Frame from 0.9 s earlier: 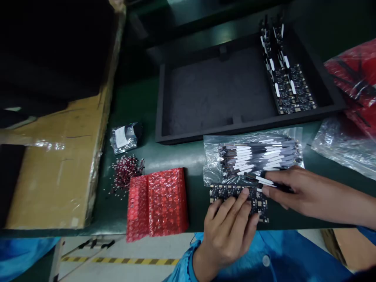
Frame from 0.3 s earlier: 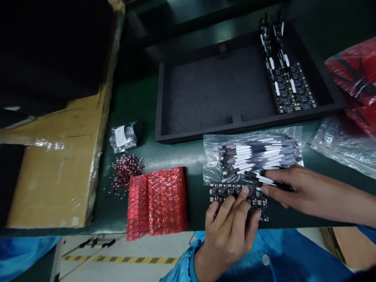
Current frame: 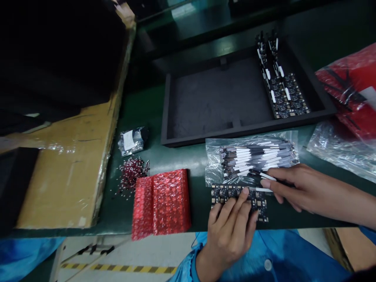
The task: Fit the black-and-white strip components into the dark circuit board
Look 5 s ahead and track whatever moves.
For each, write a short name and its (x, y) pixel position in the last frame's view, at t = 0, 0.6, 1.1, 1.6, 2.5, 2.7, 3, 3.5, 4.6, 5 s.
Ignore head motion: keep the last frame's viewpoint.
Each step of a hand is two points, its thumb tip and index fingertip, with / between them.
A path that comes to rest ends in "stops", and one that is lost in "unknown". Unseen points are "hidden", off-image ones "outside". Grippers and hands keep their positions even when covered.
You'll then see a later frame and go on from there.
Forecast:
black-and-white strip component: (270, 191) (278, 192) (278, 192) hidden hidden hidden hidden hidden hidden hidden
black-and-white strip component: (270, 178) (269, 175) (268, 173) (258, 185) (253, 186) (253, 185) (252, 185) (252, 185) (245, 183) (241, 184)
left hand: (256, 214)/(251, 203) (257, 214)/(252, 202) (256, 219)/(253, 205) (239, 214)/(238, 204) (246, 216)/(243, 206) (246, 214)/(244, 203) (246, 213)/(242, 203) (247, 211)/(245, 202) (240, 219)/(237, 200) (236, 217)/(235, 204)

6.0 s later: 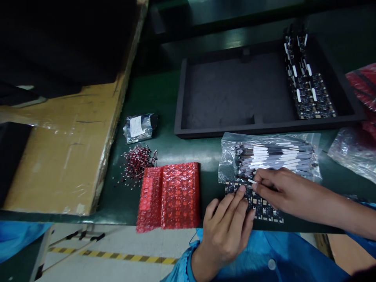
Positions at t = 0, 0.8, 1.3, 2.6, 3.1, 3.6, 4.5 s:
black-and-white strip component: (256, 183) (256, 183) (256, 183) (261, 177) (249, 188) stops
left hand: (253, 213)/(248, 201) (252, 212)/(248, 200) (253, 212)/(249, 201) (252, 215)/(249, 203) (242, 214)/(239, 205) (243, 212)/(240, 203) (242, 209)/(240, 199)
right hand: (253, 188)/(264, 195) (254, 189)/(262, 195) (254, 189)/(264, 194) (263, 176)/(264, 184) (246, 200)/(259, 201) (247, 186)/(258, 198) (247, 187)/(259, 199)

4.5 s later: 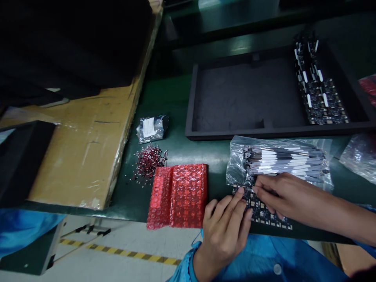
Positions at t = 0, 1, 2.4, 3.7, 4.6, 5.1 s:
black-and-white strip component: (255, 189) (269, 193) (278, 196) stops
small bunch of black-and-white strips: hidden hidden hidden (301, 154) (323, 206) (302, 227)
left hand: (250, 212)/(248, 202) (252, 213)/(247, 202) (249, 214)/(246, 203) (260, 226)/(260, 212) (273, 231)/(275, 217) (295, 229)/(286, 222)
right hand: (255, 190)/(267, 203) (275, 191)/(272, 194) (281, 175)/(275, 183) (295, 154)/(283, 150) (327, 209)/(315, 213) (306, 244)/(308, 247)

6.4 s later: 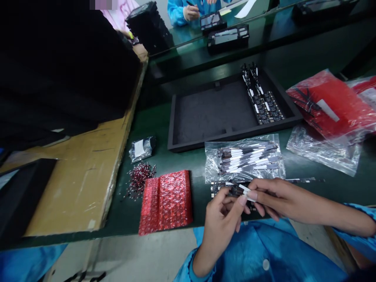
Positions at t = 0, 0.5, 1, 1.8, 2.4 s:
left hand: (246, 199)/(242, 198) (242, 197)/(241, 202) (238, 195)/(233, 204) (238, 194)/(234, 203) (241, 200)/(239, 202)
right hand: (249, 202)/(255, 209) (245, 198)/(253, 207) (241, 197)/(253, 207) (240, 198)/(251, 206) (245, 195)/(253, 209)

